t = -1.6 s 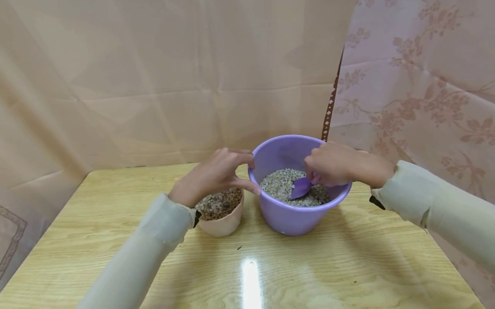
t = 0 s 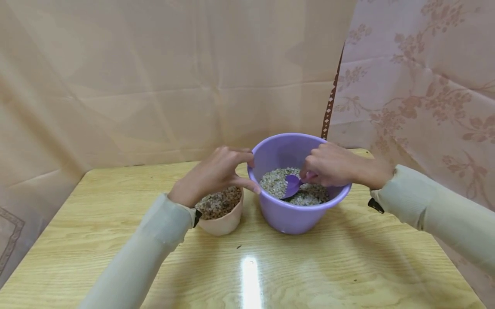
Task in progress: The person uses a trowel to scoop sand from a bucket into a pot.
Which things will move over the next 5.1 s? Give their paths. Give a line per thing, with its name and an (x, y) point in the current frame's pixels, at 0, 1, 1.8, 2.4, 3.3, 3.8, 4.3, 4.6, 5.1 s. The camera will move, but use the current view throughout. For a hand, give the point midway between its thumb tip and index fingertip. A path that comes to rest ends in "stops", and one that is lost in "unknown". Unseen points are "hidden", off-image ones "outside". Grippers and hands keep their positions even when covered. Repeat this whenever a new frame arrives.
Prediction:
purple trowel with pink handle: (300, 181) (296, 183) (294, 182) (296, 179) (296, 177) (296, 176) (296, 174) stops
right hand: (305, 182) (301, 183) (299, 182) (301, 179) (302, 178) (304, 176) (305, 175) stops

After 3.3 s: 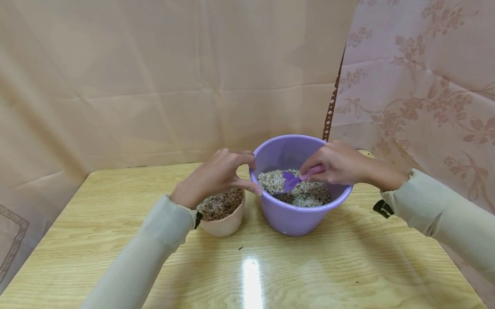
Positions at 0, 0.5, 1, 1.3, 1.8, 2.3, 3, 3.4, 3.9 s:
purple trowel with pink handle: (298, 179) (298, 177) (299, 175) (298, 174) (299, 172) (300, 170) (302, 167) (302, 164) (302, 160)
right hand: (304, 179) (306, 177) (307, 176) (307, 175) (310, 173) (310, 172) (315, 168) (315, 165) (317, 162)

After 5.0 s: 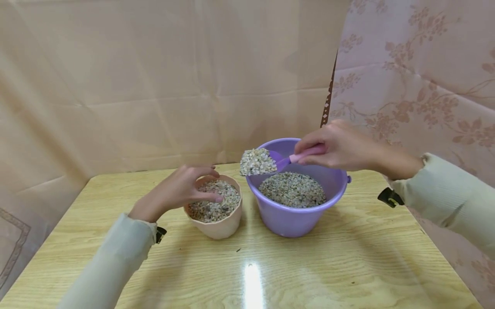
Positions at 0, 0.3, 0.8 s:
purple trowel with pink handle: (284, 161) (277, 163) (266, 165)
left hand: (222, 190) (216, 196) (205, 203)
right hand: (298, 162) (291, 163) (279, 165)

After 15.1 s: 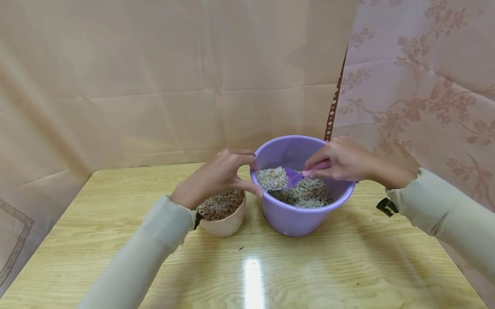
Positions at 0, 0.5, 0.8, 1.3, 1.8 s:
purple trowel with pink handle: (299, 176) (299, 173) (300, 171) (302, 169) (304, 164)
right hand: (307, 175) (308, 173) (310, 171) (313, 169) (315, 166)

